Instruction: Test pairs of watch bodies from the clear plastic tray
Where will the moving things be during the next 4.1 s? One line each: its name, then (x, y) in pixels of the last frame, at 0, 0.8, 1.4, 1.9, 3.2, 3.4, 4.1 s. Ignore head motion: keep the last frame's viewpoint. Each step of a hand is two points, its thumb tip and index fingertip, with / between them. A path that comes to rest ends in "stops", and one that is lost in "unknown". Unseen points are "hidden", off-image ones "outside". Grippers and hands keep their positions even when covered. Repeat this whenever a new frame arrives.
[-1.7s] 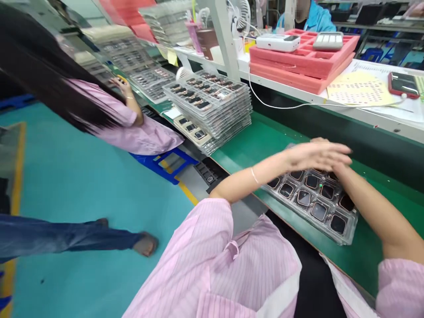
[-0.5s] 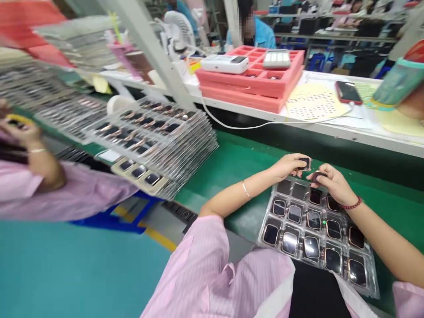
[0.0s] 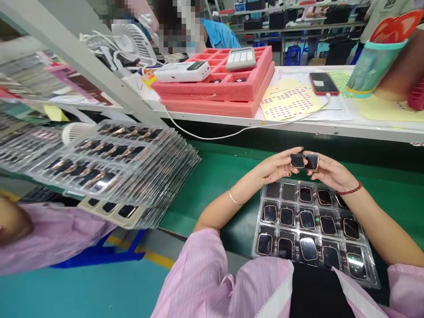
black watch body with rose-gold rim: (297, 160) (285, 149) (286, 149) (286, 150) (274, 193) (274, 193) hidden
black watch body with rose-gold rim: (311, 162) (310, 167) (307, 169) (307, 169) (289, 191) stops
left hand: (294, 161)/(302, 150) (276, 149)/(290, 143) (273, 146)/(290, 143) (274, 146)/(289, 141) (267, 118)/(294, 105) (264, 117)/(293, 106) (264, 119)/(284, 114)
right hand: (315, 162)/(304, 154) (312, 167)/(303, 159) (308, 169)/(300, 161) (308, 169)/(300, 161) (291, 194)/(284, 186) stops

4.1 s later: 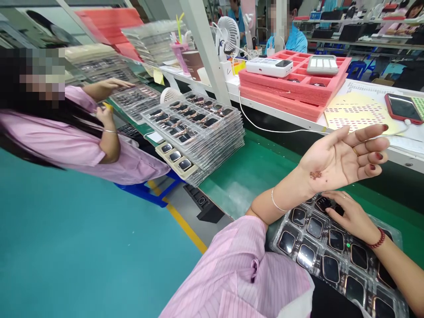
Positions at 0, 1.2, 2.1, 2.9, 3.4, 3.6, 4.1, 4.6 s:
left hand: (349, 127)/(384, 127) (380, 151)/(360, 169) (375, 148)/(363, 168) (368, 150)/(376, 167) (366, 149)/(376, 168) (365, 149)/(374, 171) (362, 146)/(385, 162) (358, 136)/(413, 139)

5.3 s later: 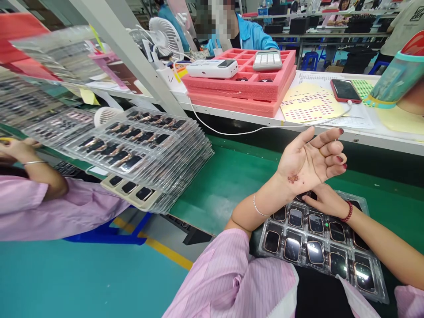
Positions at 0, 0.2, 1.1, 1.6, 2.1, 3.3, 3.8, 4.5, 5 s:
left hand: (310, 126)/(340, 133) (314, 128)/(337, 136) (337, 137)/(341, 146) (294, 157)/(293, 160) (281, 145)/(280, 150) (237, 136)/(252, 156) (226, 126)/(254, 156) (215, 119)/(231, 134) (210, 118)/(225, 134)
right hand: (302, 196)/(298, 190) (303, 196)/(300, 192) (305, 186)/(303, 183) (296, 183)/(296, 184) (295, 187)/(293, 185) stops

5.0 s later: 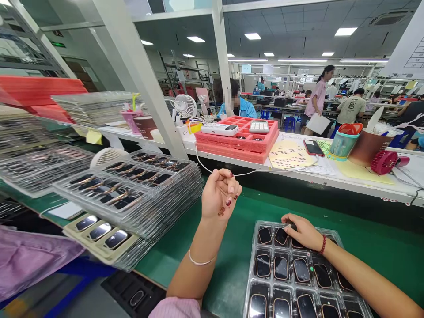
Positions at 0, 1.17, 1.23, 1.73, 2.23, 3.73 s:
left hand: (219, 166)/(229, 177) (199, 162)/(208, 152) (197, 162)/(206, 153) (201, 165)/(210, 156) (209, 166)/(217, 155) (228, 169)/(234, 159)
right hand: (285, 229)/(283, 224) (278, 190)/(273, 178) (276, 185)/(271, 170) (303, 279)/(296, 292) unknown

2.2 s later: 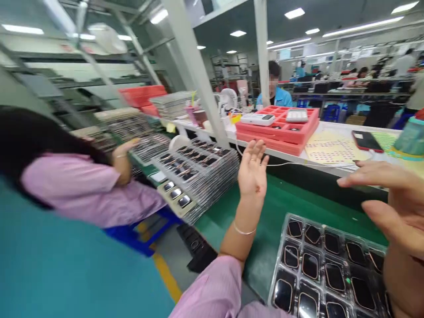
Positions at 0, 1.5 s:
left hand: (246, 153)/(253, 143) (263, 157)/(269, 148)

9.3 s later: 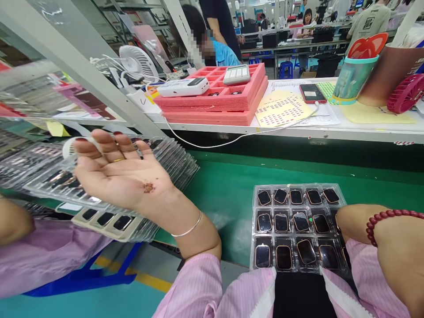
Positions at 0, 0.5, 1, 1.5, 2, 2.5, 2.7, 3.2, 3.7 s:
black watch body with rose-gold rim: (264, 197) (264, 197) (264, 197) (265, 186) (278, 168) (277, 167) (276, 165) (276, 165) (274, 168)
black watch body with rose-gold rim: (280, 196) (280, 196) (280, 196) (281, 186) (299, 163) (292, 163) (292, 162) (290, 162) (290, 167)

